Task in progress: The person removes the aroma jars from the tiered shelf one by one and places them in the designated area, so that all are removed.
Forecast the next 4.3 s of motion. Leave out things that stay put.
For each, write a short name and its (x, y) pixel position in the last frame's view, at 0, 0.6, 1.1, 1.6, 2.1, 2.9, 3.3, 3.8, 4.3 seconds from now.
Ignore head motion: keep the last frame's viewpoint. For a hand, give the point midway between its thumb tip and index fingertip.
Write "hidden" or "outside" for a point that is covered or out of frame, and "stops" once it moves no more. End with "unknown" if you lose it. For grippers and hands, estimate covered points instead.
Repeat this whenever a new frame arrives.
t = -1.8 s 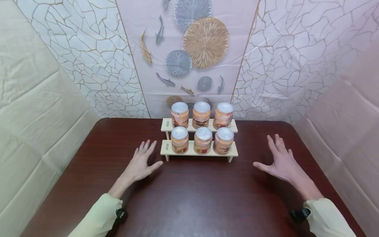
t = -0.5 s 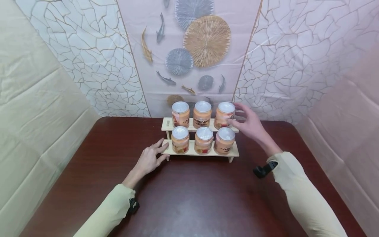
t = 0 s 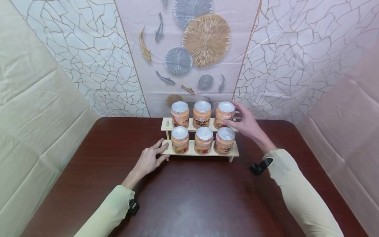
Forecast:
orange aroma jar with silver lid: (224, 115) (224, 114) (229, 112) (243, 112) (255, 116) (256, 130) (255, 133) (254, 136) (253, 137)
right hand: (230, 112) (229, 112) (234, 108) (247, 109) (258, 112) (261, 127) (260, 130) (259, 133) (259, 133)

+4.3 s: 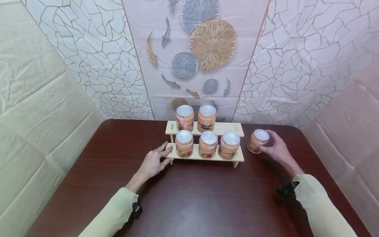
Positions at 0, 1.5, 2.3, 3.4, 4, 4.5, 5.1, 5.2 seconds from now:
orange aroma jar with silver lid: (207, 118) (207, 118) (207, 118) (207, 118) (209, 117) (215, 115) (229, 111) (232, 111)
right hand: (264, 138) (227, 117) (215, 116) (211, 115) (213, 113) (219, 110) (234, 106) (237, 107)

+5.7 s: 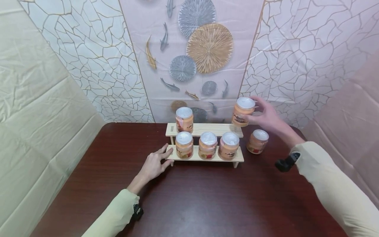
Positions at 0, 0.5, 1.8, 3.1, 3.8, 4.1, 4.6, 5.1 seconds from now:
orange aroma jar with silver lid: (243, 112) (258, 111) (282, 116) (284, 130) (282, 136) (280, 138) (277, 140) (276, 142)
right hand: (248, 107) (263, 106) (287, 112) (290, 127) (288, 132) (286, 134) (283, 137) (282, 139)

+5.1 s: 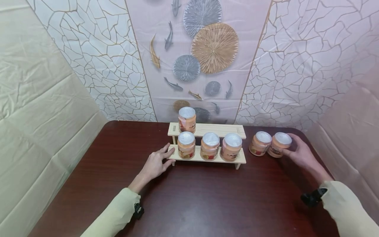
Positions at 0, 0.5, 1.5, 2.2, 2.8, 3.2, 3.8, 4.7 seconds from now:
right hand: (286, 141) (284, 143) (282, 129) (224, 117) (199, 117) (194, 117) (190, 116) (196, 110)

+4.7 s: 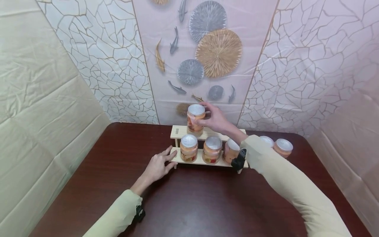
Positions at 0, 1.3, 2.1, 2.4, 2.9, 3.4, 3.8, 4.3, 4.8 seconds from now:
orange aroma jar with silver lid: (196, 119) (235, 111) (262, 114) (272, 117) (284, 120) (296, 125) (303, 128) (309, 133) (310, 137)
right hand: (200, 113) (239, 105) (266, 109) (274, 111) (288, 115) (301, 121) (308, 124) (314, 128) (316, 133)

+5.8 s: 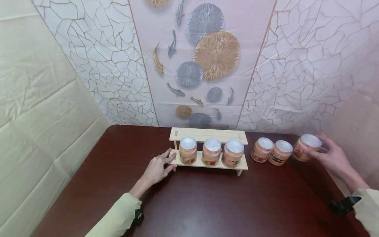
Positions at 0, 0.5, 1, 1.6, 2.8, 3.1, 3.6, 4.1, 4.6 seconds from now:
orange aroma jar with silver lid: (306, 147) (302, 152) (301, 154) (300, 155) stops
right hand: (312, 143) (308, 147) (307, 148) (305, 150) (309, 149) (307, 144) (259, 148) (240, 151) (237, 151)

